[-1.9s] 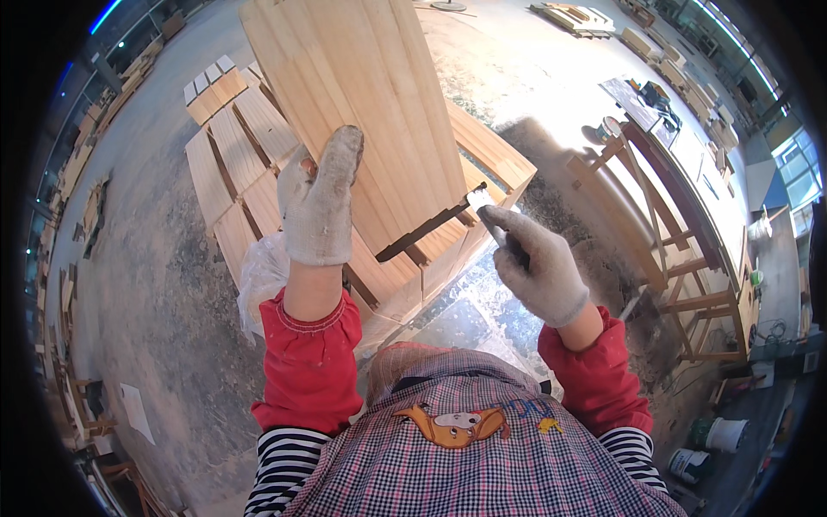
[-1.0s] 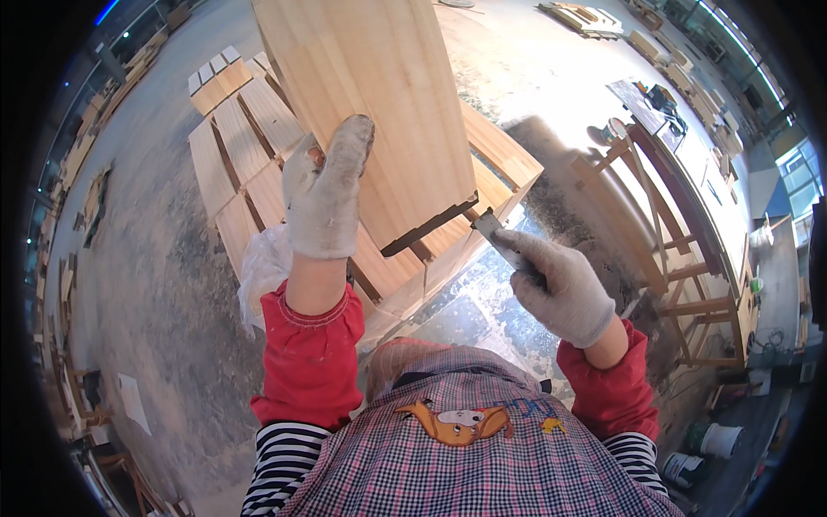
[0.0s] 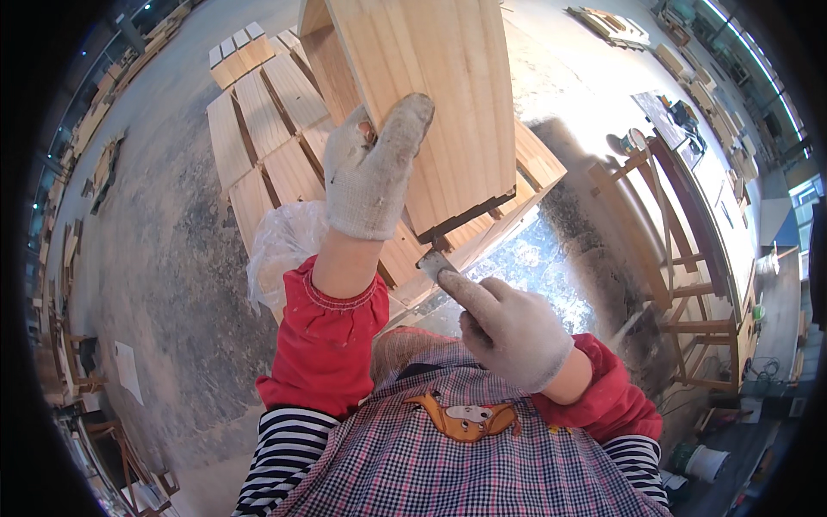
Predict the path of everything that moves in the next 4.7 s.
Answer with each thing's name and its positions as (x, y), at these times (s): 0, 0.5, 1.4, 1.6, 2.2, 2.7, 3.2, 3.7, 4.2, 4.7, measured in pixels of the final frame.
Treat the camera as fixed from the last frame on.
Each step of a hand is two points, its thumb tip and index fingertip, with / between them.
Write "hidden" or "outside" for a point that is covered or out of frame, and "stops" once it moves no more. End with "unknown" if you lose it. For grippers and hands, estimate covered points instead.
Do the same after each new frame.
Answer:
light wooden drawer box: (420, 97) (421, 97) (417, 88) (413, 90) (417, 94) (419, 93) (416, 120) (409, 117) (410, 122) (411, 124)
putty knife with wooden handle: (459, 287) (462, 262) (548, 246) (491, 278) (467, 289) (552, 270) (515, 194) (459, 148) (506, 155) (486, 145)
left hand: (413, 108)/(415, 96) (422, 104)/(425, 100) (402, 100)/(409, 94) (406, 99)/(413, 95) (420, 103)/(424, 107) (413, 108)/(416, 102) (441, 214)/(445, 204) (446, 227)/(449, 215) (444, 229)/(448, 216) (442, 235)/(444, 222)
right hand: (472, 326)/(451, 275) (497, 295)/(458, 250) (563, 271)/(536, 229) (518, 300)/(482, 260) (496, 307)/(459, 272) (565, 287)/(544, 248) (521, 244)/(513, 169) (471, 200)/(453, 120) (528, 199)/(499, 130) (536, 187)/(487, 127)

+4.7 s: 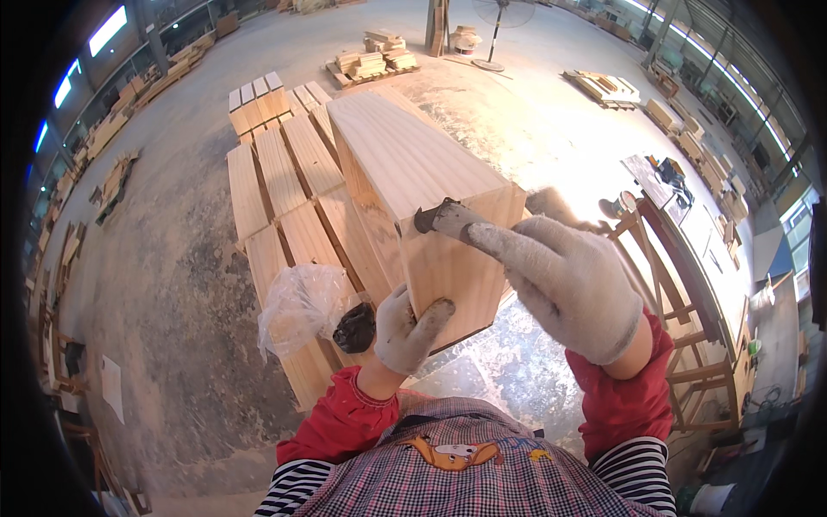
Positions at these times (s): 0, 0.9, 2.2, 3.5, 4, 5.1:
putty knife with wooden handle: (485, 238) (526, 213) (519, 235) (520, 257) (517, 255) (453, 300)
right hand: (521, 268)/(486, 226) (538, 235)/(519, 191) (540, 258)/(512, 222) (522, 290)/(516, 233) (519, 286)/(516, 232) (461, 339)/(445, 274)

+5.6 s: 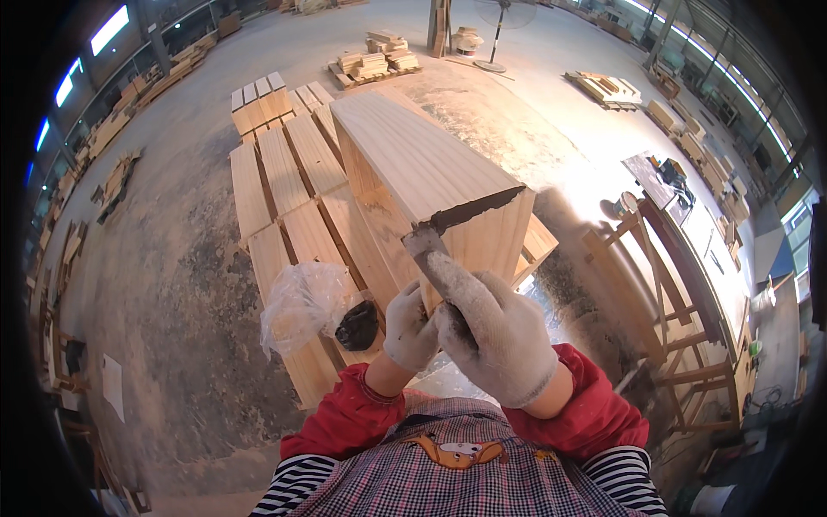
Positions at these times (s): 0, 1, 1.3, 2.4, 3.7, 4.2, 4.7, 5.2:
light wooden drawer box: (429, 207) (429, 205) (430, 204) (430, 210) (433, 212) (430, 211) (436, 229) (435, 234)
putty knife with wooden handle: (446, 278) (464, 267) (480, 246) (474, 284) (493, 262) (593, 234) (576, 286) (559, 288)
left hand: (454, 308)/(455, 292) (457, 305)/(456, 295) (456, 303)/(453, 291) (456, 304)/(457, 292) (457, 306)/(457, 295) (449, 306)/(452, 296) (450, 315)/(450, 306) (446, 319)/(447, 309)
right hand: (448, 322)/(437, 258) (493, 310)/(460, 253) (519, 285)/(480, 232) (493, 326)/(470, 258) (526, 300)/(486, 243) (607, 255)/(584, 209) (595, 298)/(570, 258) (578, 282)/(546, 248)

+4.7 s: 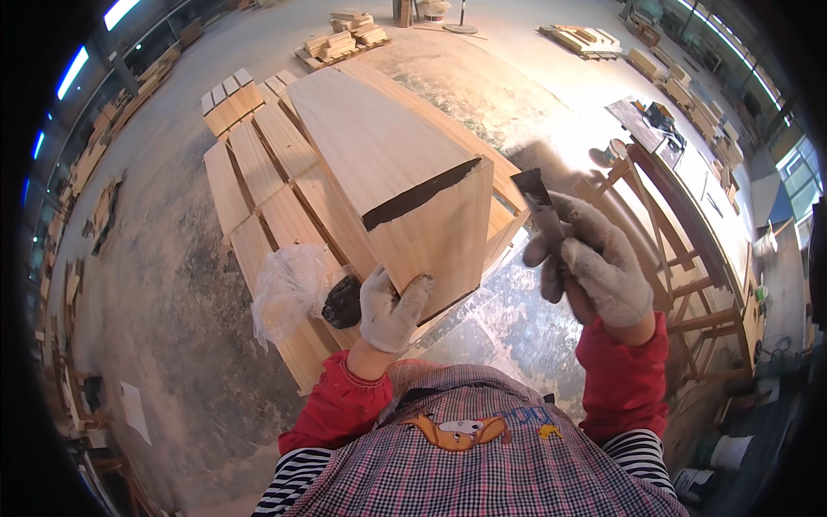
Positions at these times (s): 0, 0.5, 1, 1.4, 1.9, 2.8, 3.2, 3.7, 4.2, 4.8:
light wooden drawer box: (398, 191) (399, 196) (402, 201) (403, 205) (410, 206) (544, 251) (591, 270) (433, 380) outside outside
putty knife with wooden handle: (550, 230) (531, 235) (547, 244) (582, 242) (569, 301) hidden hidden hidden (425, 423) (299, 489)
left hand: (424, 279)/(425, 269) (423, 283)/(424, 273) (429, 291)/(428, 280) (450, 305)/(446, 290) (377, 226)/(407, 197) (620, 363)/(617, 359) (645, 391)/(642, 376) (556, 419)/(558, 394) outside outside
right hand: (573, 242)/(542, 201) (549, 224)/(512, 193) (568, 220)/(518, 193) (598, 229)/(570, 197) (580, 279)/(563, 259) (599, 346)/(589, 345) (603, 342)/(593, 345) (565, 313)/(556, 321) (407, 409)/(406, 420) (291, 492)/(287, 487)

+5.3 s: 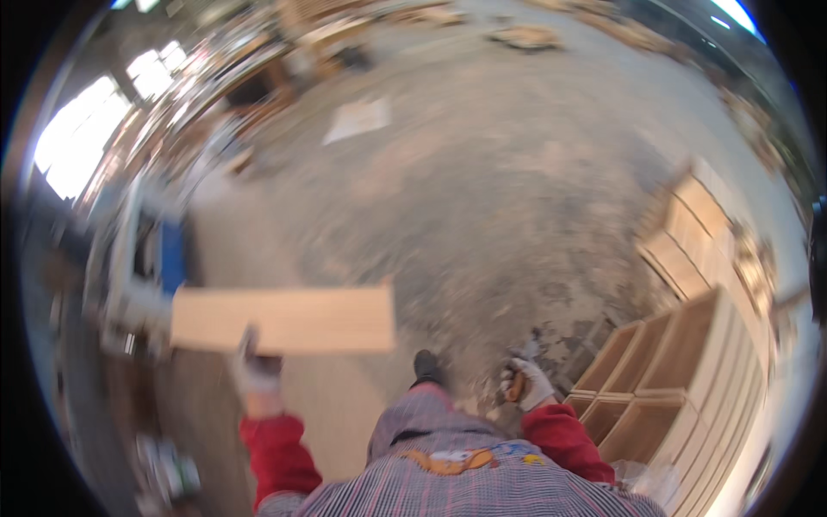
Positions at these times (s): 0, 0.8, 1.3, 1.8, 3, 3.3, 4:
light wooden drawer box: (284, 321) (427, 123) (500, 113) (573, 95) (626, 95) (655, 109) (705, 162)
putty knife with wooden handle: (521, 375) (607, 251) (623, 166) (650, 169) (688, 140) (702, 147) (694, 152)
left hand: (245, 329)/(255, 317) (421, 110)/(429, 120) (493, 105)/(488, 112) (569, 87)/(565, 92) (626, 86)/(621, 89) (655, 103)/(651, 104) (715, 164)/(711, 166)
right hand: (517, 360)/(513, 350) (610, 245)/(610, 245) (622, 163)/(623, 165) (649, 169)/(649, 168) (689, 140)/(688, 140) (702, 146)/(701, 148) (695, 152)/(695, 154)

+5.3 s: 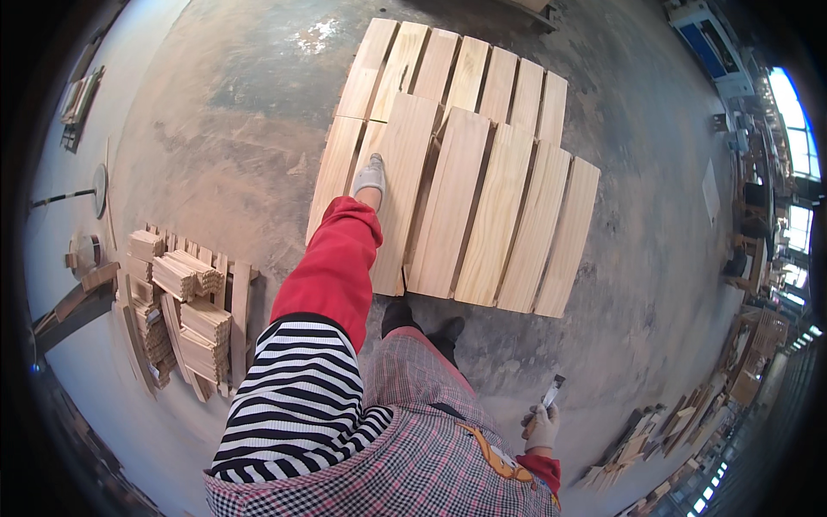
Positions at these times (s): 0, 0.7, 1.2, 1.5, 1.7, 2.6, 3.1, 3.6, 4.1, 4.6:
light wooden drawer box: (401, 191) (406, 191) (409, 190) (407, 194) (406, 194) (388, 204) (410, 191) (386, 186) (407, 193) (407, 193)
putty knife with wooden handle: (545, 403) (534, 399) (531, 388) (536, 374) (537, 367) (525, 329) (535, 361) (539, 384) (567, 413) (608, 367)
left hand: (374, 152)/(370, 171) (381, 157)/(378, 174) (385, 154)/(383, 166) (391, 183)/(387, 187) (367, 208)/(375, 215) (353, 271)/(356, 268) (381, 216)/(382, 224) (352, 212)/(347, 213) (412, 269)/(404, 264) (438, 268)/(429, 266)
right hand: (541, 406)/(544, 402) (529, 404)/(531, 398) (527, 390)/(526, 389) (531, 378)/(530, 376) (531, 374)/(531, 368) (522, 339)/(522, 329) (530, 368)/(530, 364) (532, 392)/(530, 389) (563, 413)/(562, 410) (608, 367)/(606, 366)

